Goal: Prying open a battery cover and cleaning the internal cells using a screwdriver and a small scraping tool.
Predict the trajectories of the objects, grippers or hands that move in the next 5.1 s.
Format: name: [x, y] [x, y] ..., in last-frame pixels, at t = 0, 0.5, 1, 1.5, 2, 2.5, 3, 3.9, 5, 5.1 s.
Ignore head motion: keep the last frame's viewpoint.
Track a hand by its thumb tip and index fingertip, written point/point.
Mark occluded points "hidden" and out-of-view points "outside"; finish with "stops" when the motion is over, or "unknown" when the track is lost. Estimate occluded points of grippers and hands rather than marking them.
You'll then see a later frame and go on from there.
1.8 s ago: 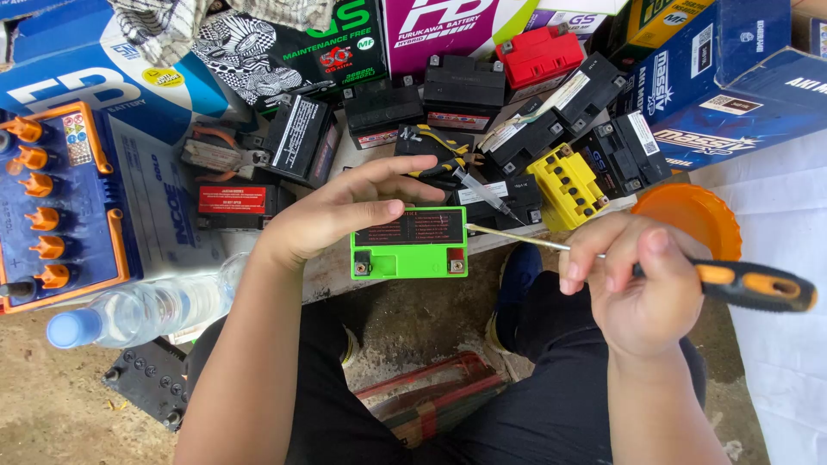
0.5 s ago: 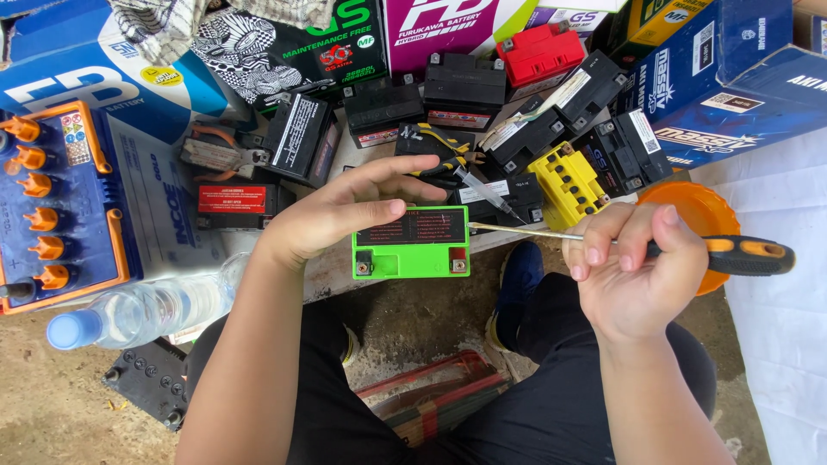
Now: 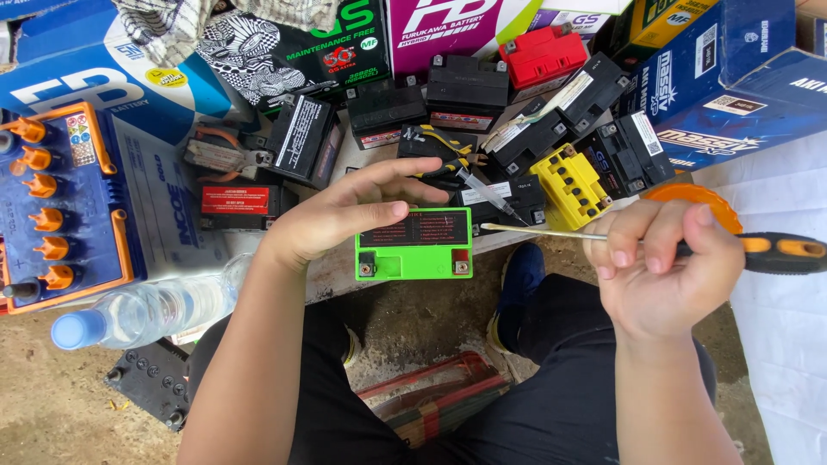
orange and black screwdriver: [717, 249] [698, 280] [688, 295] [694, 265] [693, 256] [695, 249] [679, 230] [573, 198] [582, 208] [584, 209]
black and green battery cover strip: [415, 229] [416, 226] [419, 224] [427, 228] [423, 230] [432, 223] [426, 211] [321, 174] [355, 183] [355, 183]
left hand: [406, 210]/[438, 165] [406, 210]/[437, 164] [406, 210]/[438, 166] [409, 209]/[441, 168] [408, 209]/[441, 170] [408, 208]/[439, 199] [405, 198]/[427, 192] [342, 173]/[349, 169] [353, 187]/[356, 175] [352, 187]/[356, 174]
right hand: [698, 215]/[657, 266] [655, 248]/[619, 291] [647, 259]/[618, 302] [664, 232]/[627, 279] [666, 226]/[631, 271] [682, 215]/[644, 266] [693, 194]/[643, 244] [614, 163]/[563, 203] [656, 166]/[574, 210] [657, 170]/[575, 209]

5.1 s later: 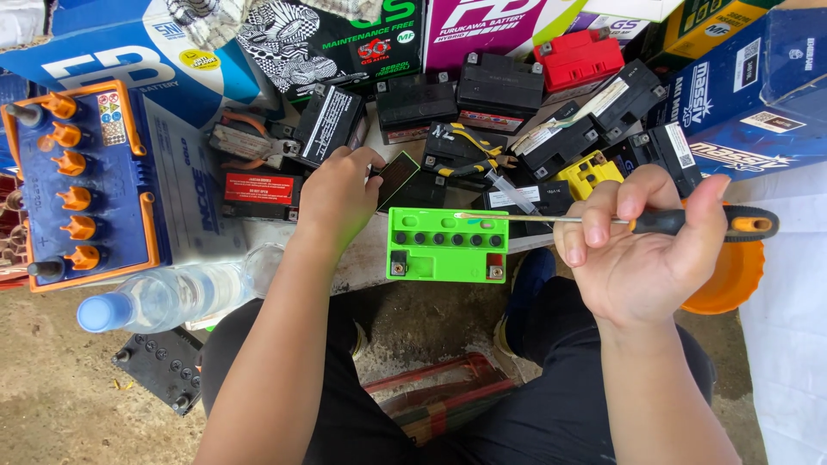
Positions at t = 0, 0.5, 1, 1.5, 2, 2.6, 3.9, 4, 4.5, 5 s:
orange and black screwdriver: [653, 222] [664, 228] [694, 240] [703, 232] [673, 177] [581, 162] [559, 173] stops
worn green and white toothbrush: [567, 120] [567, 120] [567, 120] [567, 120] [567, 120] [567, 120] [574, 95] [578, 97] [444, 310] [438, 299]
left hand: [375, 181]/[379, 168] [378, 167]/[381, 151] [412, 163]/[425, 147] [404, 239]/[451, 185] [405, 220]/[437, 170] [405, 196]/[425, 151] [382, 294]/[426, 183] [387, 302]/[428, 187] [394, 297]/[427, 195] [397, 288]/[422, 211]
right hand: [720, 184]/[625, 220] [765, 205]/[637, 219] [820, 237]/[666, 219] outside/[677, 197] [678, 145]/[673, 145] [588, 175]/[576, 159] [563, 105]/[574, 99] [563, 104]/[585, 92] [473, 358]/[462, 321] [468, 360]/[455, 308]

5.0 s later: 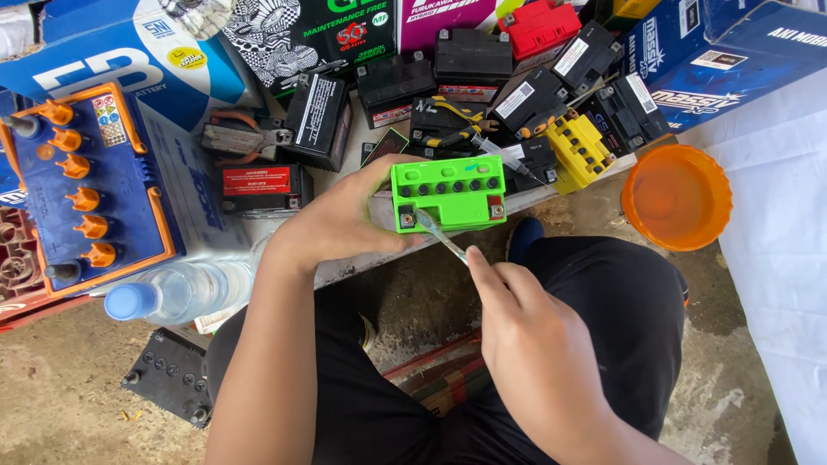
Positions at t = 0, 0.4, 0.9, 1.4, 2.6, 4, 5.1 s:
worn green and white toothbrush: [455, 249] [453, 249] [449, 251] [454, 259] [450, 262] [437, 260] [457, 261]
right hand: [492, 299]/[473, 251] [481, 295]/[469, 257] [486, 298]/[464, 256] [487, 326]/[466, 264] [484, 320]/[464, 268] [470, 314]/[452, 259] [491, 323]/[469, 266]

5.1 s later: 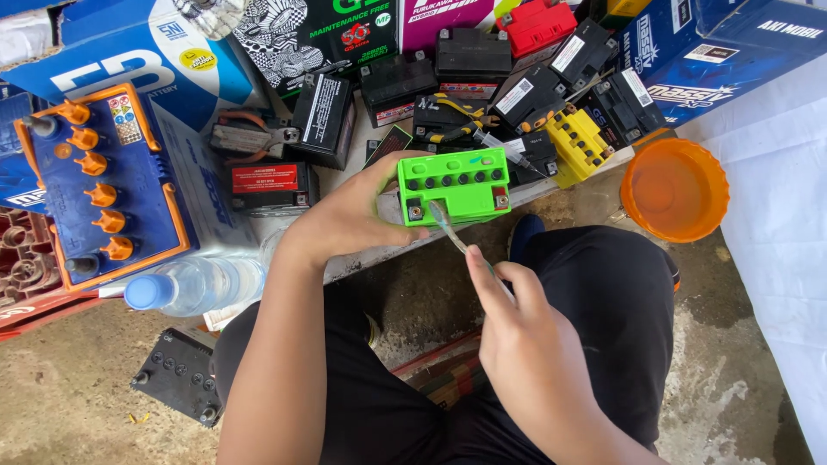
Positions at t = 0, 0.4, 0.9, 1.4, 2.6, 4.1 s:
worn green and white toothbrush: [461, 244] [469, 243] [470, 229] [471, 245] [516, 174] [452, 230]
right hand: [496, 309]/[473, 253] [522, 323]/[483, 248] [502, 295]/[481, 236] [517, 287]/[482, 247] [559, 221]/[537, 181] [497, 270]/[463, 231]

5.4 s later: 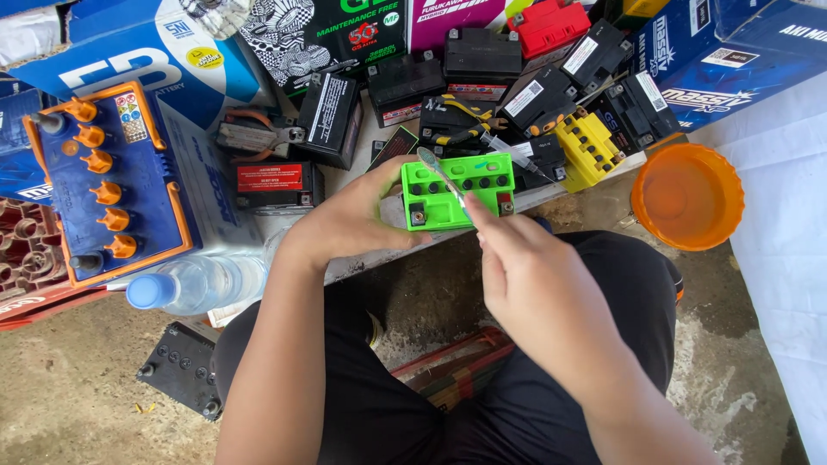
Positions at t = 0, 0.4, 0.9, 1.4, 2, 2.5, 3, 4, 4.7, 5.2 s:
small green battery: [457, 192] [454, 193] [456, 194] [457, 194] [455, 193] [455, 193] [453, 195] [441, 193] [441, 196] [448, 194]
worn green and white toothbrush: [460, 195] [433, 205] [435, 207] [462, 205] [484, 214] [485, 213] [518, 237] [515, 250] [510, 235] [462, 249]
right hand: [489, 249]/[465, 196] [456, 268]/[441, 210] [454, 271]/[443, 211] [483, 276]/[473, 216] [507, 276]/[495, 220] [511, 277]/[497, 220] [525, 276]/[525, 235] [519, 298]/[522, 261] [514, 284]/[516, 245] [493, 290]/[480, 254]

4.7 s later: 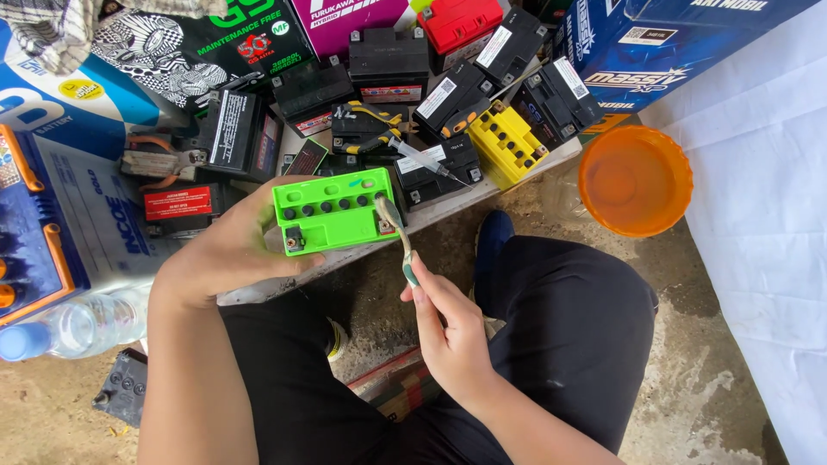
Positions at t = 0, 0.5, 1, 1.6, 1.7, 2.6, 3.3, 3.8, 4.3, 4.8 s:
worn green and white toothbrush: [407, 248] [354, 267] [348, 271] [351, 268] [361, 275] [360, 275] [340, 284] [370, 279] [366, 279] [381, 276]
left hand: [317, 262]/[326, 193] [316, 262]/[326, 193] [322, 260]/[328, 188] [321, 261]/[327, 189] [323, 261]/[327, 192] [318, 267]/[327, 185] [322, 268]/[326, 177] stops
right hand: [416, 298]/[412, 259] [392, 306]/[368, 272] [381, 320]/[356, 280] [392, 322]/[363, 279] [400, 331]/[374, 285] [395, 320]/[372, 285] [370, 313]/[346, 284] [393, 302]/[372, 278] [387, 304]/[369, 277] [404, 298]/[387, 276]

